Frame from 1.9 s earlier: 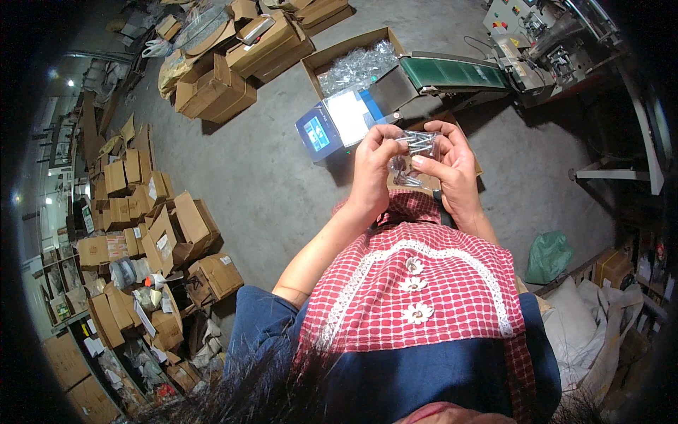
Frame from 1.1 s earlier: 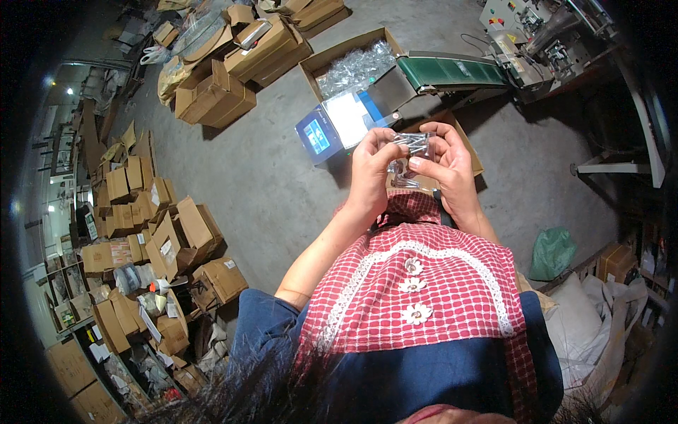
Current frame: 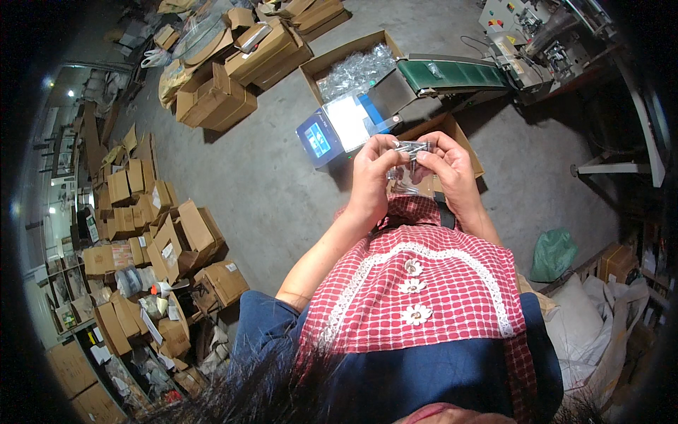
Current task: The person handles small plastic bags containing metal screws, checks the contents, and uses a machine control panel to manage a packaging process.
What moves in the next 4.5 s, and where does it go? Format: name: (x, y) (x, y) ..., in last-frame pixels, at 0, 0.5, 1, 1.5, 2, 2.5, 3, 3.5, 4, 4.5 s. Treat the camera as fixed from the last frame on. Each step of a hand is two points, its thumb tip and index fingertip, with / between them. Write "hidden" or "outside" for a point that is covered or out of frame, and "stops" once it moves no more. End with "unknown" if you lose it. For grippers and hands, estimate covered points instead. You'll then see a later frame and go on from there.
small clear plastic bag of screws: (410, 166) (414, 168) (417, 172) (416, 174) (441, 160) (420, 185) (369, 201) (323, 208) (274, 191) hidden
left hand: (399, 154)/(397, 145) (400, 153)/(399, 144) (400, 156)/(403, 145) (402, 143)/(412, 145) (412, 170)/(415, 157) (415, 183)/(408, 165) (369, 170)/(384, 180) (325, 191)/(330, 192) (274, 197)/(278, 184) (260, 218)/(267, 204)
right hand: (421, 154)/(418, 146) (427, 150)/(423, 148) (431, 148)/(426, 154) (428, 148)/(426, 159) (461, 149)/(458, 147) (423, 188)/(425, 175) (405, 207)/(399, 202) (397, 188)/(395, 182) (334, 204)/(340, 200) (314, 173)/(325, 164)

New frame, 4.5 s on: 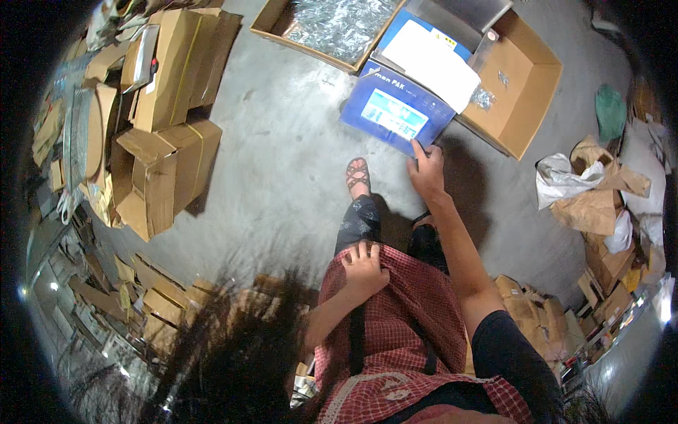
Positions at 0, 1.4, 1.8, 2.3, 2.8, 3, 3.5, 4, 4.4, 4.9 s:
left hand: (382, 269)/(373, 244) (363, 275)/(357, 248) stops
right hand: (409, 161)/(415, 139) (398, 154)/(410, 138) (398, 154)/(411, 138) (391, 155)/(404, 136) (386, 145)/(399, 126) (382, 146)/(395, 127) (371, 144)/(383, 123) (370, 140)/(383, 119) (369, 139)/(384, 118) (374, 144)/(391, 124)

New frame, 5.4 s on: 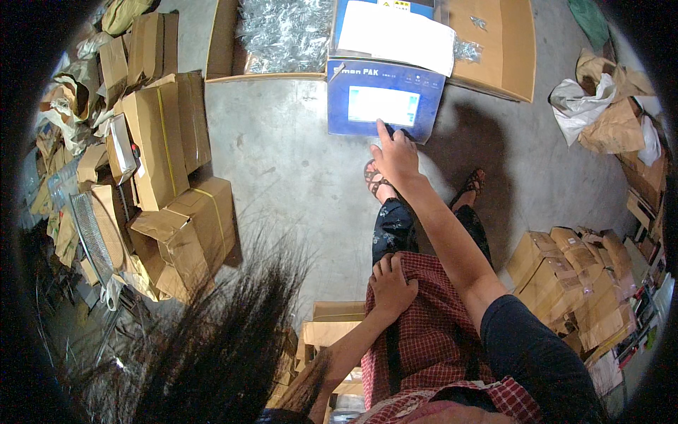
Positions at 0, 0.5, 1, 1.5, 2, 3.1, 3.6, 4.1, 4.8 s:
small clear plastic bag of screws: hidden hidden hidden hidden hidden hidden hidden (408, 263) (465, 207)
left hand: (411, 280)/(397, 255) (411, 281)/(398, 255) (411, 281)/(398, 255) (411, 281)/(398, 256) (410, 280)/(399, 255) (412, 280)/(400, 253) (411, 279)/(400, 253) (414, 271)/(406, 250) (479, 234)/(470, 230)
right hand: (374, 150)/(381, 123) (373, 150)/(380, 123) (373, 150)/(381, 123) (372, 147)/(380, 121) (371, 141)/(380, 113) (384, 149)/(397, 122) (377, 146)/(386, 119) (411, 139)/(420, 119) (446, 58)/(449, 49)

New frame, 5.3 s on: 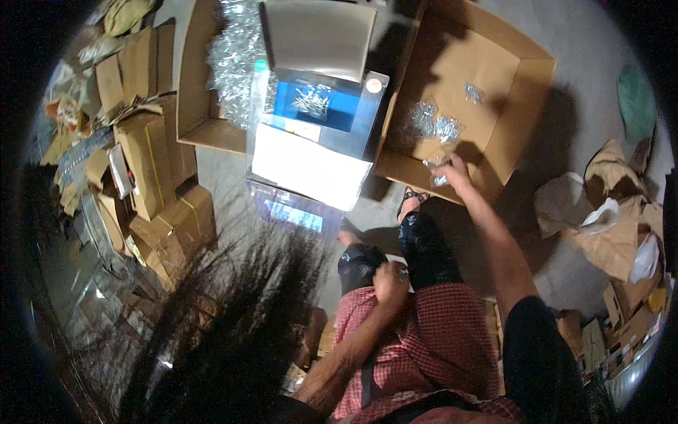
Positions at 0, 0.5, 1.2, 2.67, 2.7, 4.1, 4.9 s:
small clear plastic bag of screws: (404, 273) hidden hidden (250, 345) stops
small clear plastic bag of screws: (438, 170) (458, 179) outside outside outside outside outside
left hand: (403, 271)/(401, 263) (348, 195)/(326, 163) outside outside outside outside outside
right hand: (435, 168)/(439, 155) (460, 192)/(454, 172) outside outside outside outside outside

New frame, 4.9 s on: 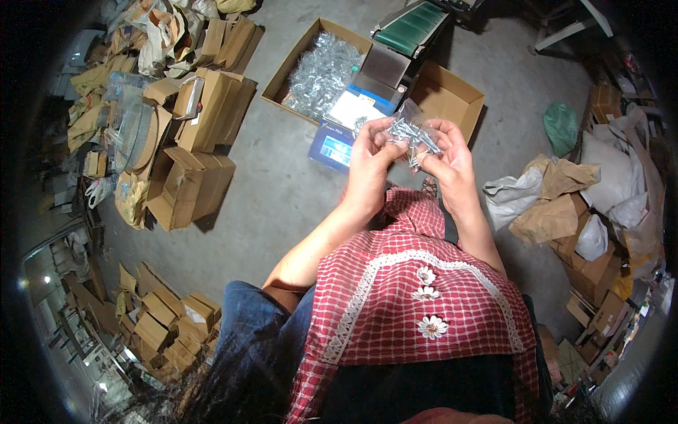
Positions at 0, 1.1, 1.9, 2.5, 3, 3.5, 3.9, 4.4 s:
small clear plastic bag of screws: (410, 136) (417, 135) (418, 139) (419, 139) (417, 140) (423, 141) (425, 144) (428, 146)
left hand: (401, 144)/(392, 122) (407, 138)/(398, 119) (404, 139)/(400, 120) (409, 140)/(401, 119) (403, 137)/(400, 117) (410, 138)/(409, 123) (407, 131)/(409, 125) (419, 141)/(417, 130)
right hand: (421, 154)/(428, 123) (428, 152)/(433, 121) (430, 157)/(436, 122) (431, 155)/(437, 122) (429, 158)/(436, 122) (436, 156)/(442, 121) (438, 159)/(442, 121) (441, 163)/(444, 124)

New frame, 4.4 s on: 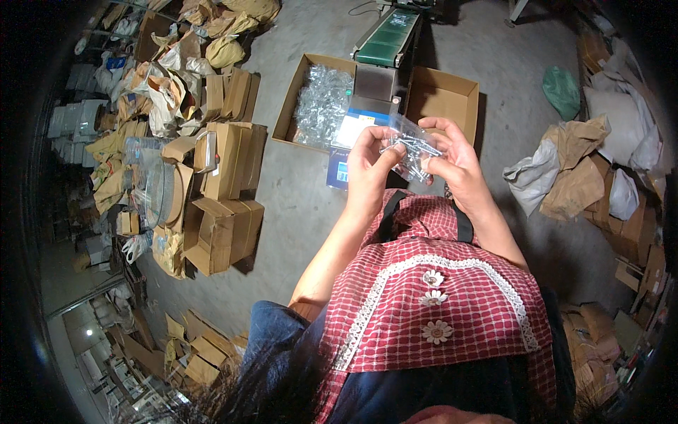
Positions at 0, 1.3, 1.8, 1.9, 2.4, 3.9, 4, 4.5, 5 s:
small clear plastic bag of screws: (411, 149) (410, 155) (425, 162) (427, 162) (425, 150) (431, 162) (431, 162) (440, 154) (445, 128)
left hand: (400, 148)/(397, 137) (401, 142)/(401, 137) (414, 149)/(414, 144) (414, 149)/(415, 144) (419, 140)/(418, 142) (415, 145)/(417, 145) (418, 147)/(420, 145) (433, 137)/(432, 135) (420, 138)/(412, 118)
right hand: (427, 163)/(422, 124) (426, 160)/(425, 126) (435, 155)/(430, 128) (438, 155)/(434, 127) (437, 136)/(435, 124) (446, 145)/(446, 120) (449, 148)/(447, 122) (461, 136)/(455, 115) (473, 117)/(472, 104)

